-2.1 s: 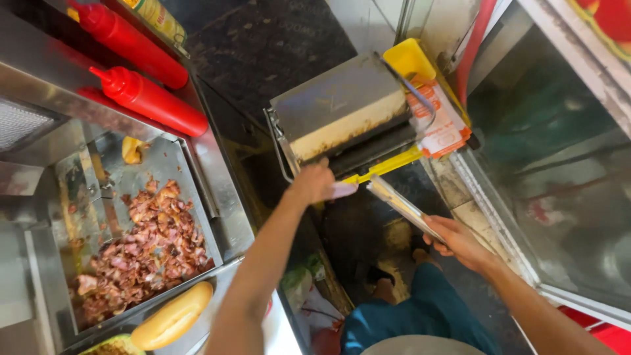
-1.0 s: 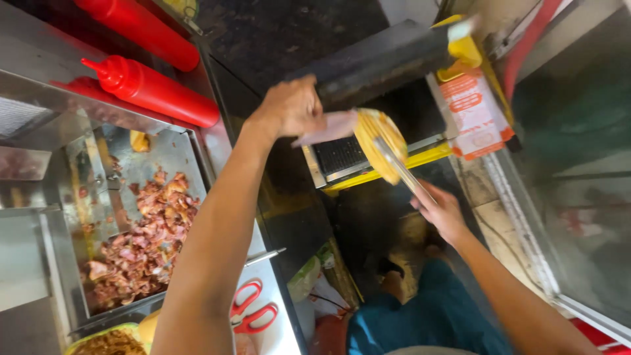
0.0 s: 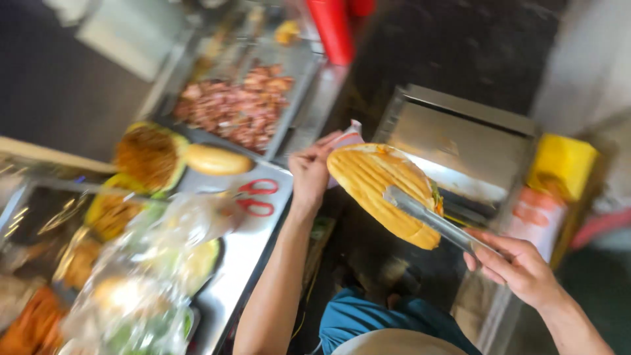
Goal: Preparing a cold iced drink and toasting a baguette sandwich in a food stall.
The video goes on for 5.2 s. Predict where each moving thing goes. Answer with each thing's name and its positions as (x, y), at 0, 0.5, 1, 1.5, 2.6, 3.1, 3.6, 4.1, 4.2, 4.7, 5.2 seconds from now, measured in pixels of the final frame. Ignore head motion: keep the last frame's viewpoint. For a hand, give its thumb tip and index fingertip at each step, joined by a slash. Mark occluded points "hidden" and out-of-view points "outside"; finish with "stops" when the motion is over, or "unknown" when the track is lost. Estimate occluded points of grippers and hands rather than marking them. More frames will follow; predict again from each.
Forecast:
metal tongs: (444, 227) (329, 210) (233, 194) (262, 115) (246, 138) stops
white and orange paper sandwich sleeve: (345, 143) (207, 162) (134, 180) (100, 283) (239, 312) (193, 351) (150, 309) outside outside outside (302, 320)
toasted baguette sandwich: (386, 192) (292, 185) (201, 201) (136, 256) (284, 337) outside hidden hidden hidden hidden hidden
clear plastic carrier bag: (148, 271) (148, 271) (148, 271) (148, 271) (148, 271) (111, 318) (168, 300) (138, 316) (144, 318) (280, 350) (341, 269)
left hand: (331, 156)/(340, 155) (259, 183)/(252, 178) (134, 189)/(161, 171) (92, 293)/(101, 265) outside outside outside outside outside outside (155, 229)/(146, 235)
right hand: (481, 256)/(463, 235) (349, 225)/(344, 201) (256, 195)/(247, 186) (291, 110)/(287, 111) (260, 312)/(262, 310) (206, 336)/(206, 338) (153, 322)/(165, 321) outside/(148, 341) outside outside/(145, 351) (318, 277)/(333, 262)

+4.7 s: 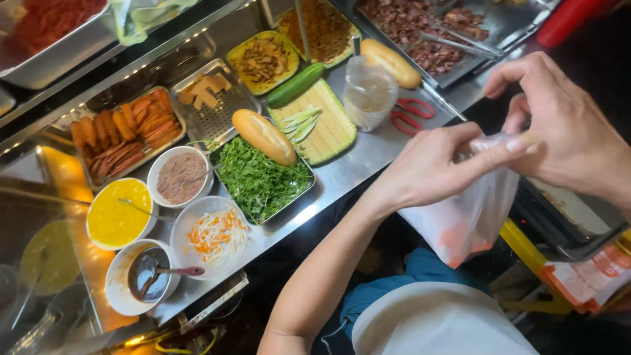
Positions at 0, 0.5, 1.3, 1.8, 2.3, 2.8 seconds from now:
white and orange paper sandwich sleeve: (458, 227) (471, 199) (409, 149) outside outside hidden
clear plastic carrier bag: (468, 202) (485, 187) (415, 140) outside outside outside
iced drink cup in a clear bag with straw: (370, 92) (370, 89) (392, 233) outside outside outside
left hand: (499, 142)/(472, 168) (366, 63)/(340, 68) (411, 238)/(391, 227) outside outside unknown
right hand: (483, 152)/(486, 98) (532, 162)/(542, 160) (401, 128)/(383, 135) outside outside unknown

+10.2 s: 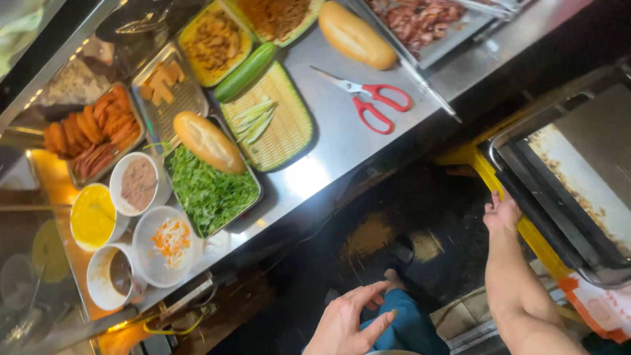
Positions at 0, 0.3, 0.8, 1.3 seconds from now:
left hand: (391, 318)/(389, 288) outside/(303, 324) outside outside
right hand: (507, 192)/(507, 183) (428, 210)/(424, 196) outside outside

